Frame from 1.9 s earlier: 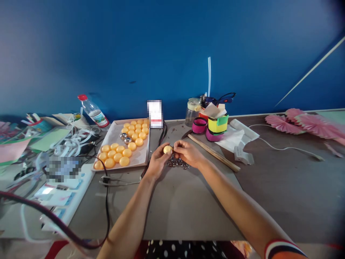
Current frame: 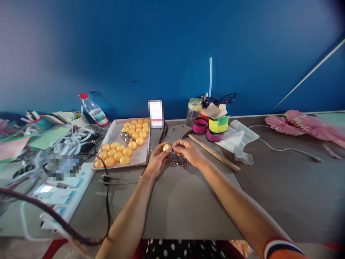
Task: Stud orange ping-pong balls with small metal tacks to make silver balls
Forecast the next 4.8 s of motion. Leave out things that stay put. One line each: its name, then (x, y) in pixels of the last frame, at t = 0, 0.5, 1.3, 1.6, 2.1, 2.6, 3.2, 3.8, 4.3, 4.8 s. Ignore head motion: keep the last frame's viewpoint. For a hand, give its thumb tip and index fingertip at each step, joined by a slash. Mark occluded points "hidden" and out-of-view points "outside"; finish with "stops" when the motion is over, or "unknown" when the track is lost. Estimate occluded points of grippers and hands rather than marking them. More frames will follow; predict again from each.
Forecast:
orange ping-pong ball partly studded with tacks: (168, 148) (168, 149) (168, 148) (166, 146) (164, 145) (162, 145) (158, 144) stops
wooden-handled hammer: (211, 151) (211, 151) (211, 151) (212, 152) (212, 151) (192, 147) (189, 149) (189, 148) (187, 149) (186, 148)
left hand: (169, 150)/(168, 145) (171, 152)/(170, 144) (168, 149)/(168, 143) (164, 147)/(164, 142) (165, 148)/(163, 141) (163, 146)/(162, 143) (156, 142)/(160, 145) (153, 142)/(161, 145) stops
right hand: (174, 148)/(174, 149) (173, 149)/(174, 150) (183, 141)/(182, 142) (194, 144)/(193, 139) (198, 142)/(196, 140) (185, 147)/(179, 143) (183, 148)/(178, 144) stops

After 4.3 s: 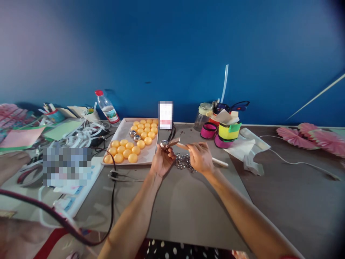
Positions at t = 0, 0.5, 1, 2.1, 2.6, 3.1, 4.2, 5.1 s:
orange ping-pong ball partly studded with tacks: (164, 145) (166, 145) (169, 145) (170, 147) (171, 146) (172, 147) (174, 147) (178, 147)
wooden-handled hammer: (198, 153) (197, 151) (215, 154) stops
left hand: (159, 142)/(168, 147) (160, 142)/(169, 148) (167, 144)/(170, 145) (172, 151)/(169, 142) (172, 150)/(169, 143) (174, 152)/(170, 142) (177, 152)/(170, 144) (177, 150)/(172, 147)
right hand: (193, 150)/(187, 146) (191, 150)/(186, 145) (202, 145)/(199, 142) (182, 159)/(181, 158) (181, 159)/(179, 161) (187, 152)/(184, 153) (186, 153)/(183, 152) (183, 153)/(181, 154)

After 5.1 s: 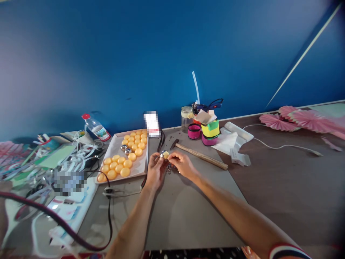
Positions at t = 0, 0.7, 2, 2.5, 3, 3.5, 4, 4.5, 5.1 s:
left hand: (163, 158)/(159, 155) (164, 159)/(161, 154) (165, 159)/(161, 155) (161, 158)/(159, 154) (162, 157)/(158, 152) (163, 158)/(159, 152) (166, 159)/(162, 153) (168, 160)/(164, 153) (169, 162)/(165, 154)

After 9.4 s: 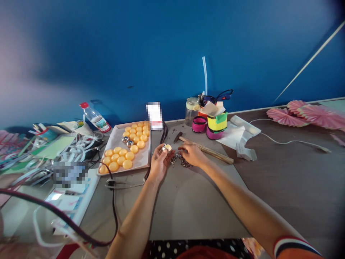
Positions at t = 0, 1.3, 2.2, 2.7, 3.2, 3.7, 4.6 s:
orange ping-pong ball partly studded with tacks: (167, 148) (168, 149) (170, 151) (169, 150) (165, 149) (160, 146) (158, 148)
wooden-handled hammer: (204, 149) (204, 149) (204, 149) (204, 149) (204, 149) (189, 144) (188, 152)
left hand: (167, 150)/(165, 146) (169, 151)/(166, 146) (172, 154)/(168, 147) (171, 152)/(168, 147) (163, 149)/(163, 144) (157, 147)/(159, 143) (155, 146)/(159, 147)
right hand: (179, 151)/(178, 151) (176, 151)/(174, 149) (174, 152)/(177, 152) (177, 148)/(177, 148) (192, 146)/(192, 142) (185, 145)/(182, 141) (182, 151)/(178, 149)

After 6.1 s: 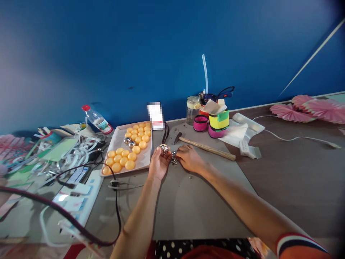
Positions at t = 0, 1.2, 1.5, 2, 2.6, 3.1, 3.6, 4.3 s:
left hand: (160, 147)/(163, 147) (168, 149)/(169, 148) (170, 150)/(169, 148) (171, 151)/(168, 147) (171, 152)/(168, 147) (168, 149)/(168, 146) stops
right hand: (178, 157)/(178, 160) (177, 151)/(177, 150) (176, 154)/(176, 154) (176, 152)/(177, 153) (176, 152)/(179, 152) (179, 147)/(178, 147) (181, 154)/(181, 156) (181, 153)/(180, 156)

